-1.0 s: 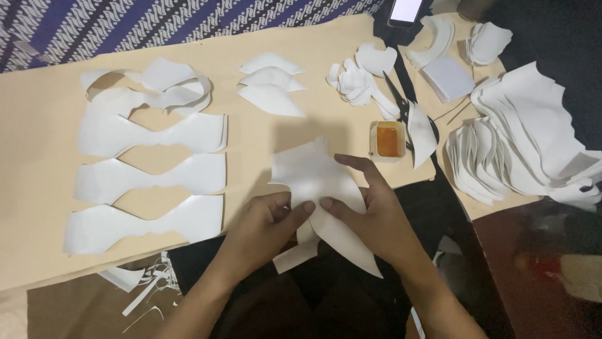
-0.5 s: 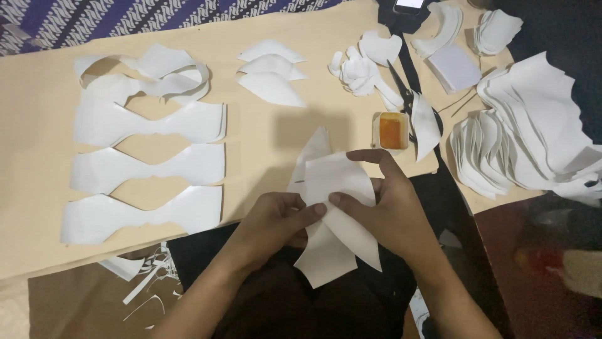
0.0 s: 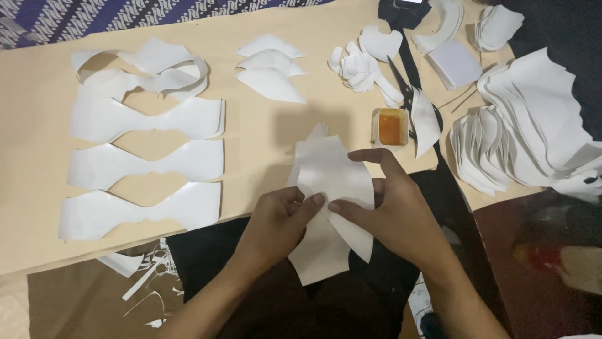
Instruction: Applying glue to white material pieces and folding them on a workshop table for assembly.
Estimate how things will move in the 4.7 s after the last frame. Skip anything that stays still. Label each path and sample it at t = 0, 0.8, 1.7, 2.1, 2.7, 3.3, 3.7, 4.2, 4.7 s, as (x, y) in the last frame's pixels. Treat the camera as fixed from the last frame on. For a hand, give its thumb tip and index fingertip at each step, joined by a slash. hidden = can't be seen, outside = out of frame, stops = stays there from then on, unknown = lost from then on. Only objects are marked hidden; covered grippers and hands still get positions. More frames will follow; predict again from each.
left hand: (321, 195)/(298, 224) (324, 194)/(318, 211) (334, 202)/(330, 190) (326, 192)/(307, 171) (317, 195)/(326, 185) (319, 218)/(311, 218) (323, 219)/(323, 213) (309, 221)/(306, 221) (300, 225)/(296, 225)
right hand: (333, 204)/(350, 161) (339, 215)/(354, 170) (342, 215)/(375, 170) (345, 218)/(374, 180) (342, 228)/(369, 177) (333, 257)/(332, 203) (335, 201)/(336, 192) (362, 177)/(368, 175) (369, 193)/(380, 191)

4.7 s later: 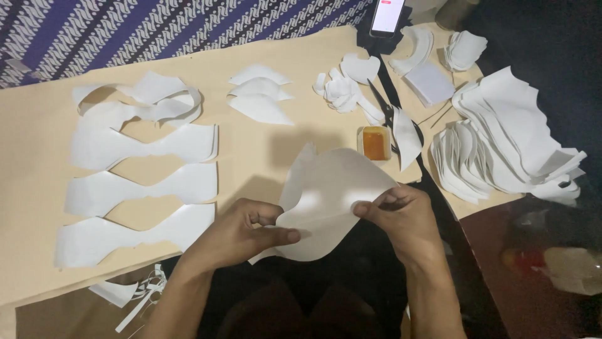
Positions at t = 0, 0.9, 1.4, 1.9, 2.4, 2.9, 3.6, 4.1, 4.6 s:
left hand: (292, 239)/(288, 240) (318, 225)/(284, 242) (306, 211)/(297, 226) (308, 216)/(307, 221) (312, 247)/(291, 253) (288, 234)/(298, 221) (301, 178)/(324, 167) (320, 206)/(339, 204) (283, 203)/(297, 212)
right hand: (356, 206)/(367, 204) (351, 181)/(345, 163) (323, 211)/(344, 166) (318, 236)/(334, 190) (352, 239)/(321, 209) (395, 184)/(348, 189) (401, 204)/(380, 178) (472, 183)/(459, 161) (532, 153)/(529, 158)

